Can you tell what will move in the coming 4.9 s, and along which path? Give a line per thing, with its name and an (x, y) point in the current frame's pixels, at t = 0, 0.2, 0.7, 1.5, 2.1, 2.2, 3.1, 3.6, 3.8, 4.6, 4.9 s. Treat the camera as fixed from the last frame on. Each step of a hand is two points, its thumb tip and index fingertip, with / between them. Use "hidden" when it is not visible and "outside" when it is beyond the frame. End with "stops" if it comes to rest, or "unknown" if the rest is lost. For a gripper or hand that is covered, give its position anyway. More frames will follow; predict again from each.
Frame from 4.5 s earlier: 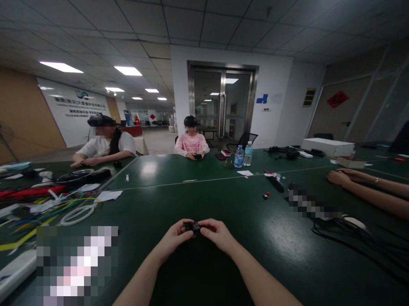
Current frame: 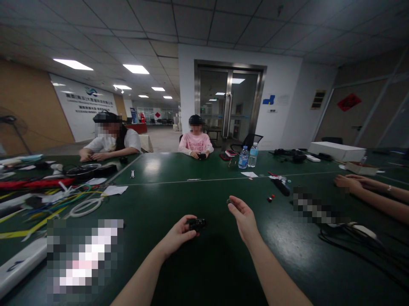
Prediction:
tiny metallic insert: (228, 201) (229, 200) (214, 216) (200, 225) stops
right hand: (229, 205)/(230, 197) (229, 205)/(231, 197) (214, 219)/(213, 213) (203, 234)/(199, 222) (205, 230)/(203, 218) stops

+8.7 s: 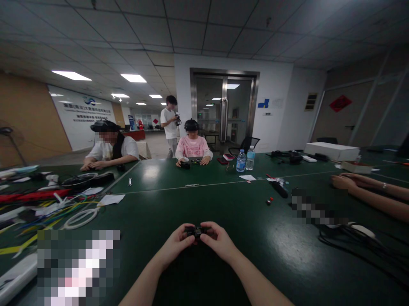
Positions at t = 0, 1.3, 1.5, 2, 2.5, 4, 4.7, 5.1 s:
tiny metallic insert: (197, 230) hidden hidden hidden hidden (216, 218) (216, 217) (204, 227)
right hand: (202, 237)/(200, 226) (199, 241)/(198, 234) (199, 241)/(198, 234) (199, 241)/(198, 235) (200, 240)/(198, 236) (213, 223)/(214, 213) (215, 221)/(214, 214) (205, 230)/(204, 225)

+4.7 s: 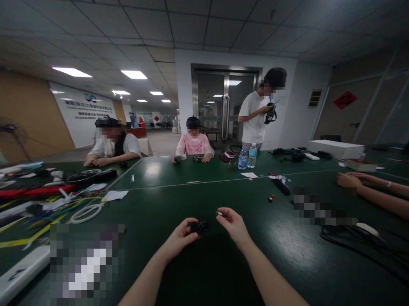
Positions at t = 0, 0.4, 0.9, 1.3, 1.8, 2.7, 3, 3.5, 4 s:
tiny metallic insert: (219, 213) (208, 222) hidden hidden hidden hidden hidden hidden hidden
left hand: (199, 234)/(199, 222) (199, 235)/(199, 222) (199, 237)/(200, 223) (181, 219)/(176, 210) (142, 228)/(122, 225) (196, 220)/(196, 214) (202, 233)/(201, 220) (201, 232)/(201, 221) (201, 230)/(200, 219)
right hand: (218, 216)/(218, 210) (209, 225)/(207, 221) (203, 236)/(201, 230) (205, 234)/(202, 227) (206, 233)/(204, 226) (206, 226)/(204, 219) (203, 232)/(201, 225) stops

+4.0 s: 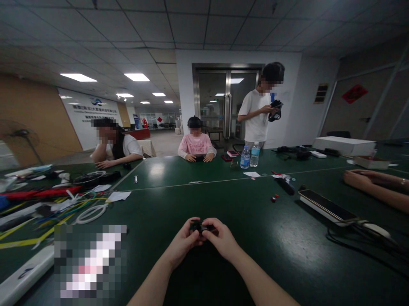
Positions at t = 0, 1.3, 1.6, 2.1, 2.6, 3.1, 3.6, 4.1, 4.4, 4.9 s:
tiny metallic insert: hidden (225, 208) (226, 207) (215, 214) (209, 219) (202, 225) (202, 224) (202, 225) (204, 224) (207, 221)
left hand: (200, 231)/(200, 220) (197, 229)/(197, 218) (197, 229)/(197, 218) (199, 232)/(198, 219) (200, 232)/(199, 220) (198, 230)/(199, 220) (194, 223)/(200, 220) (197, 229)/(198, 219) (198, 231)/(200, 220) (199, 233)/(200, 221)
right hand: (204, 232)/(201, 226) (227, 209)/(223, 203) (228, 208)/(227, 201) (215, 218)/(213, 210) (205, 233)/(201, 226) (207, 233)/(203, 217) (206, 233)/(204, 217) (206, 234)/(202, 224) (205, 234)/(203, 227) (205, 235)/(203, 229)

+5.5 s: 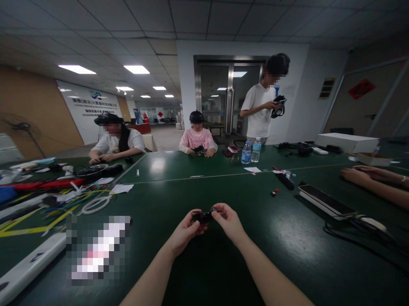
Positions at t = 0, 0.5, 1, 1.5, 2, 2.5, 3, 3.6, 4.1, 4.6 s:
tiny metallic insert: (212, 210) (225, 202) (228, 199) (221, 204) (212, 210) (204, 217) stops
right hand: (213, 213)/(213, 208) (224, 204)/(223, 197) (229, 201)/(229, 196) (220, 208)/(219, 203) (205, 225)/(203, 218) (209, 224)/(205, 209) (208, 221)/(205, 212) stops

